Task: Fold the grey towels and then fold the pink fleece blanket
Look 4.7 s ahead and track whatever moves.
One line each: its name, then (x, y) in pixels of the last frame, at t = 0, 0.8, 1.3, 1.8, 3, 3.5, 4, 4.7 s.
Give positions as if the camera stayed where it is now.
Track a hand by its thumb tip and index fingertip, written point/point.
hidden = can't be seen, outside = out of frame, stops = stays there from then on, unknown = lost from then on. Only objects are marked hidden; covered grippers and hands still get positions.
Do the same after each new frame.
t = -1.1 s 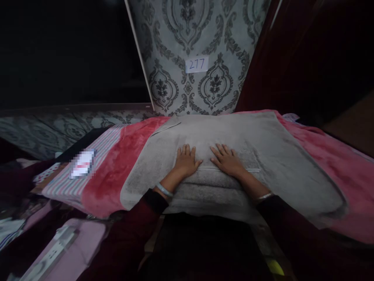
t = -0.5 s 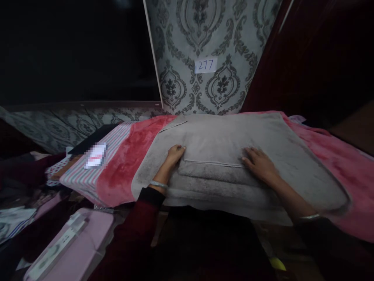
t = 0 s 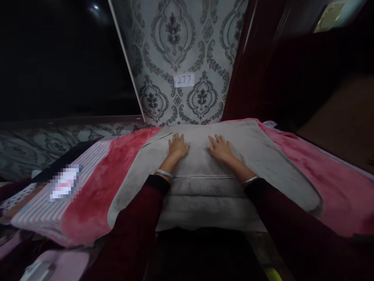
folded grey towel: (202, 165) (202, 165) (202, 165) (203, 162) (204, 166) (204, 170) (197, 172) (197, 172)
left hand: (187, 145)/(182, 137) (188, 149)/(185, 143) (178, 151)/(172, 145) (178, 152)/(175, 151) (168, 168)/(165, 161) (168, 165)/(163, 155) (169, 156)/(166, 147) (187, 162)/(182, 152)
right hand: (207, 147)/(208, 139) (221, 151)/(223, 145) (235, 165)/(237, 156) (231, 157)/(232, 159) unknown

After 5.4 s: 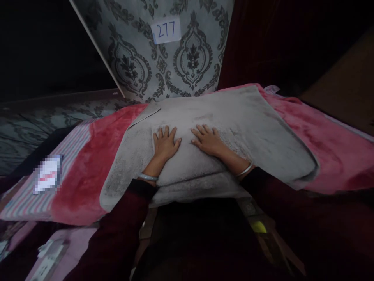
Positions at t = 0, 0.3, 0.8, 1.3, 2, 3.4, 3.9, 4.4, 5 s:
folded grey towel: (189, 153) (189, 153) (189, 153) (189, 153) (189, 153) (191, 150) (192, 149) (189, 128) (191, 149)
left hand: (180, 139)/(175, 129) (176, 141)/(173, 130) (204, 136)/(202, 125) (164, 136)/(158, 130) (195, 130)/(192, 123) (153, 150)/(145, 144) (155, 138)/(155, 139) (153, 114)/(149, 112) (146, 157)/(144, 153)
right hand: (194, 137)/(193, 127) (195, 139)/(193, 129) (207, 132)/(203, 124) (206, 133)/(203, 125) (199, 125)/(196, 120) (215, 131)/(219, 123) (217, 123)/(221, 119) (216, 102)/(219, 100) (236, 141)/(230, 140)

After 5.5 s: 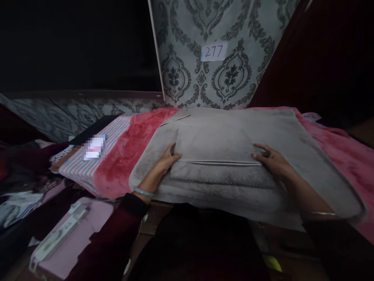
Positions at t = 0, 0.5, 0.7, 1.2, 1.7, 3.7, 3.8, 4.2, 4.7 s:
folded grey towel: (217, 155) (213, 156) (213, 156) (213, 156) (213, 156) (219, 148) (224, 144) (222, 155) (228, 154)
left hand: (181, 155)/(177, 142) (202, 162)/(199, 148) (195, 159)/(194, 148) (185, 162)/(182, 150) (182, 154)/(179, 143) unknown
right hand: (251, 155)/(252, 147) (214, 158)/(214, 145) (215, 159)/(215, 147) (215, 159)/(216, 146) (214, 156)/(214, 145) (250, 132)/(250, 132) unknown

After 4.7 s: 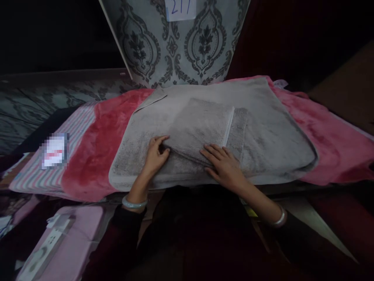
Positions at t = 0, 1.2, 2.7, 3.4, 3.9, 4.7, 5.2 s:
folded grey towel: (207, 133) (207, 133) (207, 133) (206, 132) (209, 132) (234, 57) (208, 141)
right hand: (206, 167)/(199, 152) (211, 159)/(199, 150) (237, 131)/(236, 122) (239, 132)/(239, 122) (182, 154)/(177, 134) outside unknown

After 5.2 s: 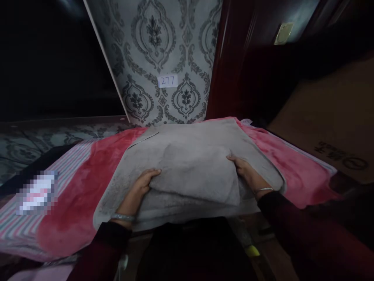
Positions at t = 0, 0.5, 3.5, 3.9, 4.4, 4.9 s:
folded grey towel: (195, 172) (194, 164) (183, 166) stops
left hand: (162, 168)/(160, 168) (164, 146)/(163, 147) unknown

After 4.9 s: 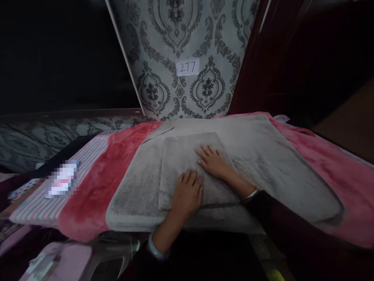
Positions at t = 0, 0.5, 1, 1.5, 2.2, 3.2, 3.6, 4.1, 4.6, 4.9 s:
left hand: (201, 188)/(203, 177) (194, 152)/(192, 143) (191, 153)/(188, 144) (176, 149)/(170, 143) (193, 171)/(189, 157) (189, 172)/(189, 159) (168, 189)/(165, 177) (167, 185)/(165, 172) stops
right hand: (200, 160)/(196, 149) (197, 162)/(195, 152) (199, 141)/(197, 137) (197, 144)/(198, 138) (211, 169)/(209, 158) (235, 182)/(231, 169) (235, 191)/(231, 175) (243, 197)/(233, 185) stops

